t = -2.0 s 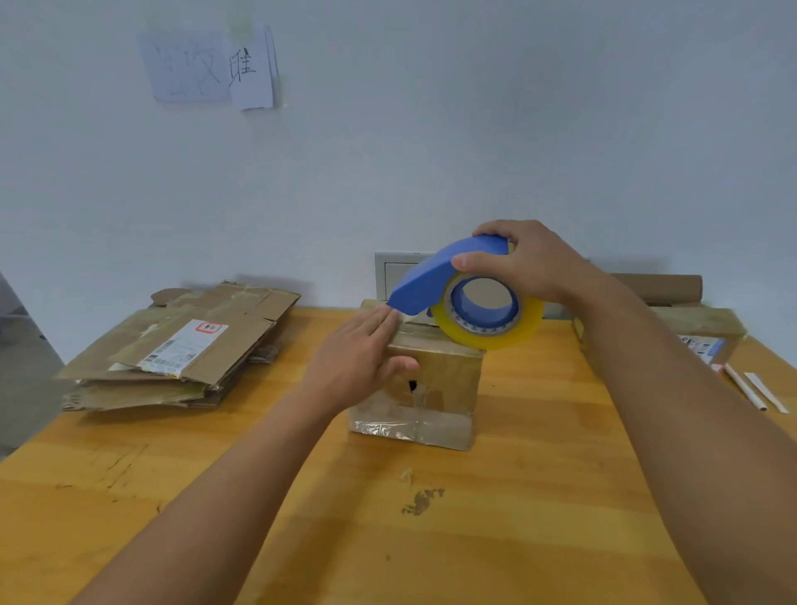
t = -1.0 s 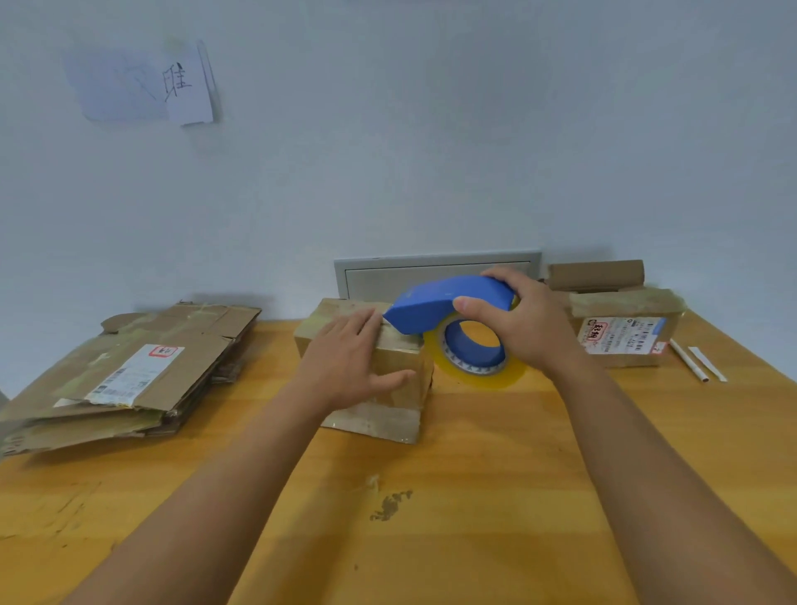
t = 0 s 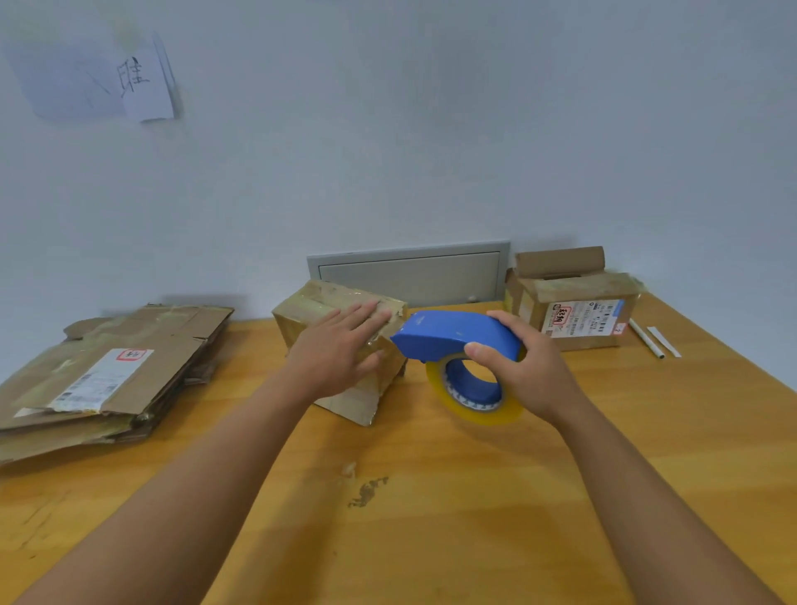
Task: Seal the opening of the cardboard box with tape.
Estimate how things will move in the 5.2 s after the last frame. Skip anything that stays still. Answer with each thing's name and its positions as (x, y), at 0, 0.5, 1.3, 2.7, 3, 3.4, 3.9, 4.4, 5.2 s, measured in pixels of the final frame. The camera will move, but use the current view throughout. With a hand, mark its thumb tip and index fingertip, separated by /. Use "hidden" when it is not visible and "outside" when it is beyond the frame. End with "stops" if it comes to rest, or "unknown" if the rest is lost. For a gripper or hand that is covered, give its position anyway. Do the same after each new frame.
small brown cardboard box: (342, 351) (344, 347) (343, 346) (358, 361) (360, 364) (339, 362) (358, 354) (354, 356) (343, 367)
blue tape dispenser with yellowish tape roll: (464, 363) (456, 368) (479, 365) (438, 316) (433, 300) (455, 297) (456, 313) (449, 336) (420, 336)
left hand: (385, 348)/(388, 305) (380, 344)/(387, 302) (390, 329)/(381, 302) (327, 356)/(334, 326) (345, 344)/(341, 318) (417, 343)/(379, 309) (363, 347)/(368, 315) (356, 350)/(362, 315) (333, 304)/(364, 312)
right hand: (468, 344)/(483, 312) (443, 349)/(464, 314) (462, 329)/(488, 318) (441, 296)/(482, 269) (437, 279)/(474, 252) (465, 273)/(499, 248) (475, 292)/(503, 264) (455, 322)/(490, 294) (455, 312)/(449, 279)

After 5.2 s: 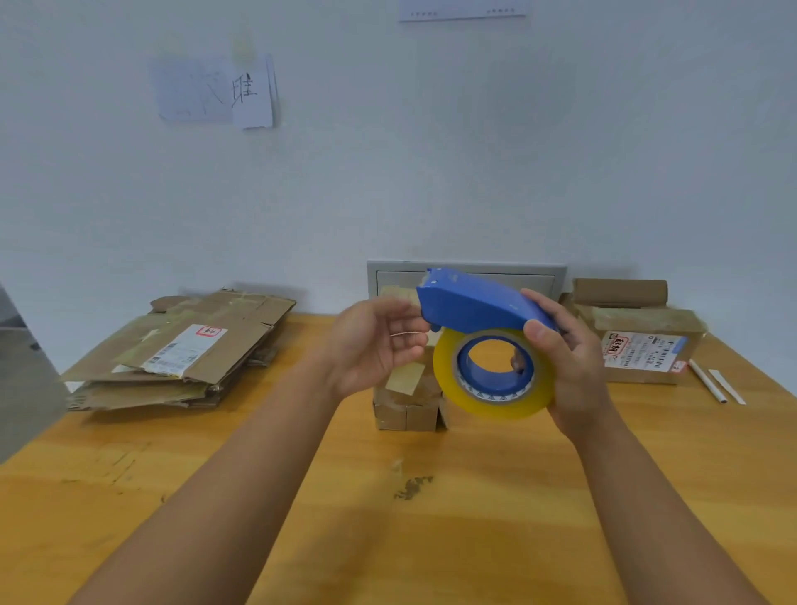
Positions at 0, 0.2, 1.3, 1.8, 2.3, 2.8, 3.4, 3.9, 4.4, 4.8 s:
small brown cardboard box: (408, 367) (408, 367) (408, 367) (410, 359) (407, 354) (404, 352) (399, 352) (395, 350) stops
blue tape dispenser with yellowish tape roll: (488, 343) (487, 347) (507, 355) (504, 363) (487, 368) (524, 376) (509, 394) (484, 381) stops
left hand: (408, 305)/(436, 315) (411, 304)/(429, 322) (378, 330)/(369, 335) (391, 355)/(400, 321) (432, 372)/(410, 330) (419, 370)/(397, 330) (417, 338)/(401, 326) (413, 351)/(400, 330) (420, 341)/(405, 324) (408, 348)/(401, 325)
right hand: (528, 324)/(520, 293) (522, 332)/(517, 293) (524, 333)/(510, 302) (524, 339)/(512, 312) (506, 353)/(502, 319) (534, 366)/(524, 326) (496, 361)/(500, 343) (483, 364)/(517, 348) (482, 379)/(516, 355) (484, 382)/(519, 357)

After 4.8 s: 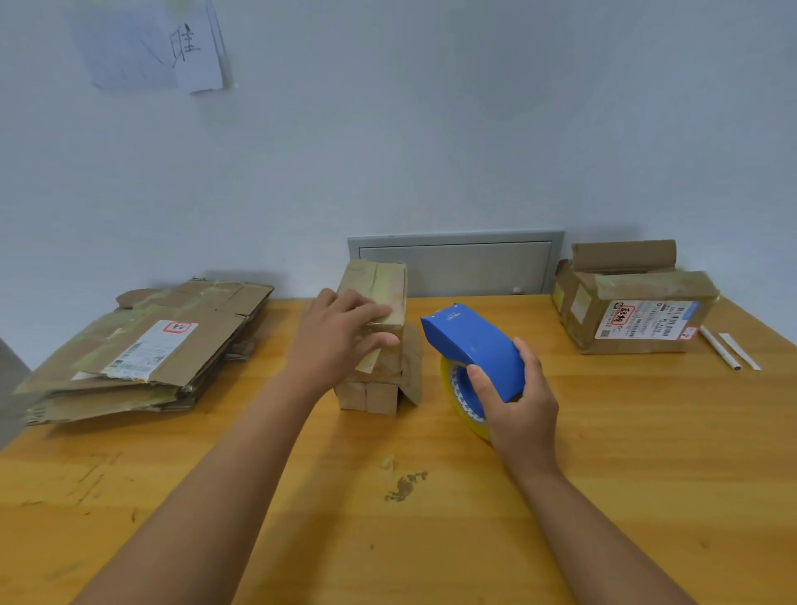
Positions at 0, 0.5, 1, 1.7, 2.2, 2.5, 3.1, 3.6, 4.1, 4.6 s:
small brown cardboard box: (374, 337) (373, 337) (367, 338) (368, 338) (373, 333) (366, 335) (345, 343) (329, 339) (364, 326) (380, 340)
blue tape dispenser with yellowish tape roll: (477, 368) (476, 368) (475, 368) (476, 369) (478, 367) (478, 369) (491, 366) (494, 365) (491, 367) (483, 369)
left hand: (392, 335)/(383, 309) (385, 322)/(373, 302) (350, 324)/(351, 305) (347, 334)/(352, 308) (371, 324)/(372, 299) (402, 316)/(361, 311) (365, 318)/(357, 293) (404, 317)/(382, 289) (374, 326)/(366, 300) (374, 346)/(373, 315)
right hand: (477, 369)/(515, 337) (479, 371)/(515, 337) (480, 370)/(517, 338) (481, 373)/(516, 338) (483, 373)/(518, 339) (482, 372)/(516, 338) (497, 368)/(529, 339) (501, 368)/(534, 340) (497, 369)/(530, 339) (489, 371)/(520, 339)

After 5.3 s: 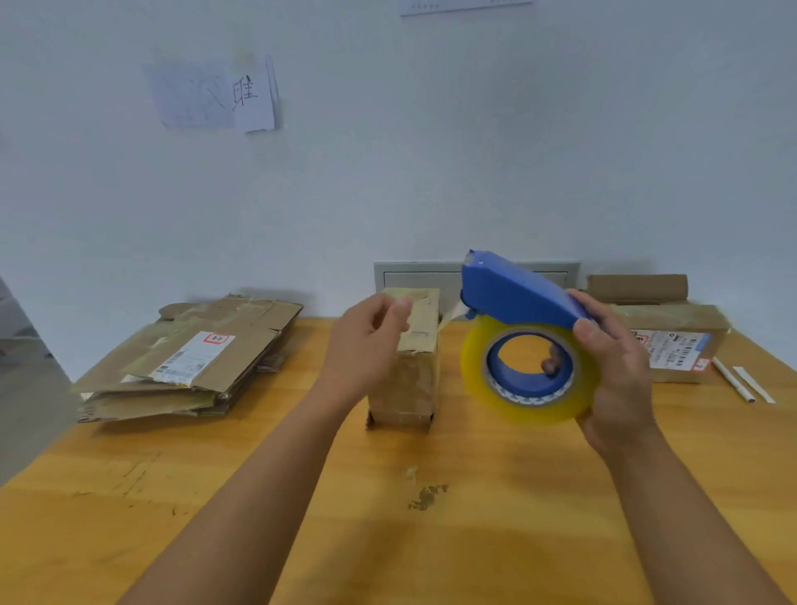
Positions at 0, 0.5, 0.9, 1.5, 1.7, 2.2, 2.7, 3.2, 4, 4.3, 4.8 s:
blue tape dispenser with yellowish tape roll: (524, 341) (491, 342) (483, 355) (509, 351) (509, 351) (505, 368) (500, 376) (495, 377) (510, 387) (513, 398) (496, 386)
left hand: (403, 295)/(412, 318) (410, 308)/(408, 325) (392, 331)/(392, 337) (359, 333)/(355, 345) (364, 337)/(359, 350) (368, 334)/(348, 350) (372, 356)/(359, 328) (441, 368)/(411, 348) (402, 373)/(402, 334) (431, 354)/(401, 341) (420, 360)/(401, 339)
right hand: (578, 322)/(568, 293) (538, 322)/(519, 295) (517, 334)/(505, 294) (529, 327)/(511, 285) (524, 323)/(509, 285) (526, 347)/(510, 308) (526, 354)/(512, 320) (522, 357)/(512, 324) (492, 352)/(484, 334) (505, 366)/(515, 344) (492, 369)/(528, 347)

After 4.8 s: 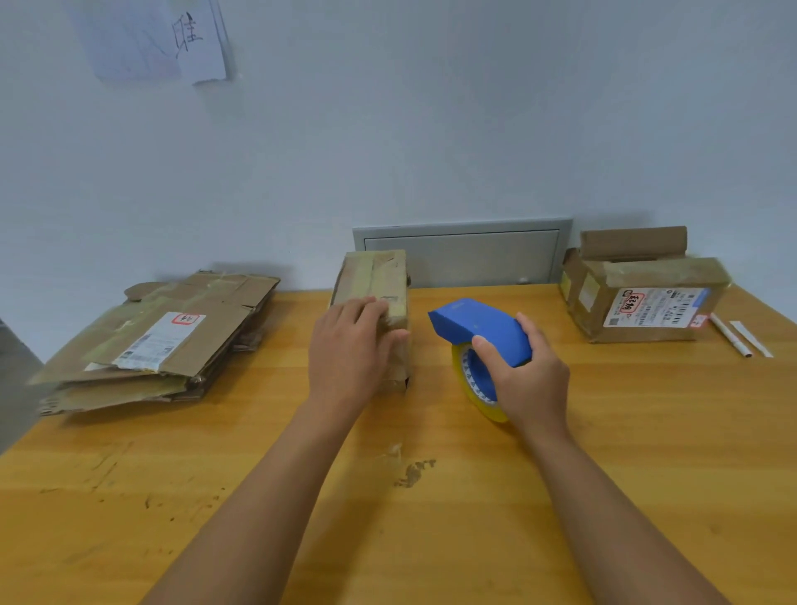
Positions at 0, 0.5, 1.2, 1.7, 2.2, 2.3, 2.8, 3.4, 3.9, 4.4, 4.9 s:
small brown cardboard box: (374, 319) (374, 319) (374, 322) (380, 314) (380, 325) (380, 325) (384, 324) (381, 331) (382, 331) (389, 331) (389, 328)
blue tape dispenser with yellowish tape roll: (483, 355) (489, 357) (491, 358) (490, 357) (493, 355) (493, 355) (495, 356) (495, 355) (495, 356) (508, 354) (505, 353)
left hand: (401, 332)/(379, 310) (416, 326)/(390, 304) (403, 320)/(381, 312) (395, 326)/(398, 302) (380, 326)/(389, 302) (378, 322)/(387, 301) (389, 339)/(391, 310) (378, 353)/(395, 311) (387, 351)/(398, 309) (416, 365)/(414, 328) (427, 356)/(412, 323)
right hand: (479, 338)/(517, 312) (486, 349)/(524, 319) (488, 353)/(526, 323) (490, 352)/(528, 323) (494, 352)/(530, 322) (494, 352)/(530, 322) (491, 352)/(531, 322) (492, 354)/(529, 322) (493, 352)/(530, 321) (514, 344)/(550, 322) (512, 341)/(549, 321)

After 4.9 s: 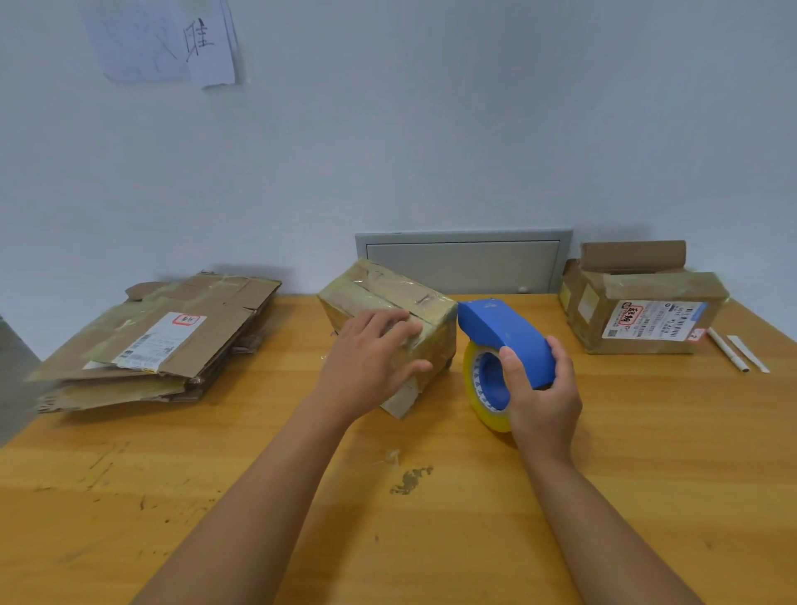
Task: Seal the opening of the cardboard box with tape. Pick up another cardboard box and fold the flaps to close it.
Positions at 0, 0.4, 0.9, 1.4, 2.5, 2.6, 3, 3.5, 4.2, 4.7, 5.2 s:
small brown cardboard box: (390, 334) (376, 325) (379, 315) (403, 277) (540, 321) (540, 321) (541, 320) (546, 301) (551, 285) stops
blue tape dispenser with yellowish tape roll: (504, 362) (491, 353) (494, 426) (495, 440) stops
left hand: (427, 363)/(413, 330) (394, 338)/(386, 306) (363, 329)/(357, 297) (350, 300)/(330, 281) (530, 353)/(511, 308) (531, 343)/(506, 290) (531, 330)/(531, 275) (546, 313)/(549, 253) (518, 297)/(501, 248) (274, 344)/(249, 296) (194, 378)/(178, 334)
right hand: (512, 350)/(548, 331) (498, 349)/(518, 318) (444, 454)/(442, 383) (397, 305)/(395, 312) (548, 363)/(579, 326) (553, 353)/(605, 309) (560, 354)/(574, 300) (554, 374)/(547, 325) (523, 329)/(535, 279) (293, 341)/(301, 288) (268, 409)/(286, 380)

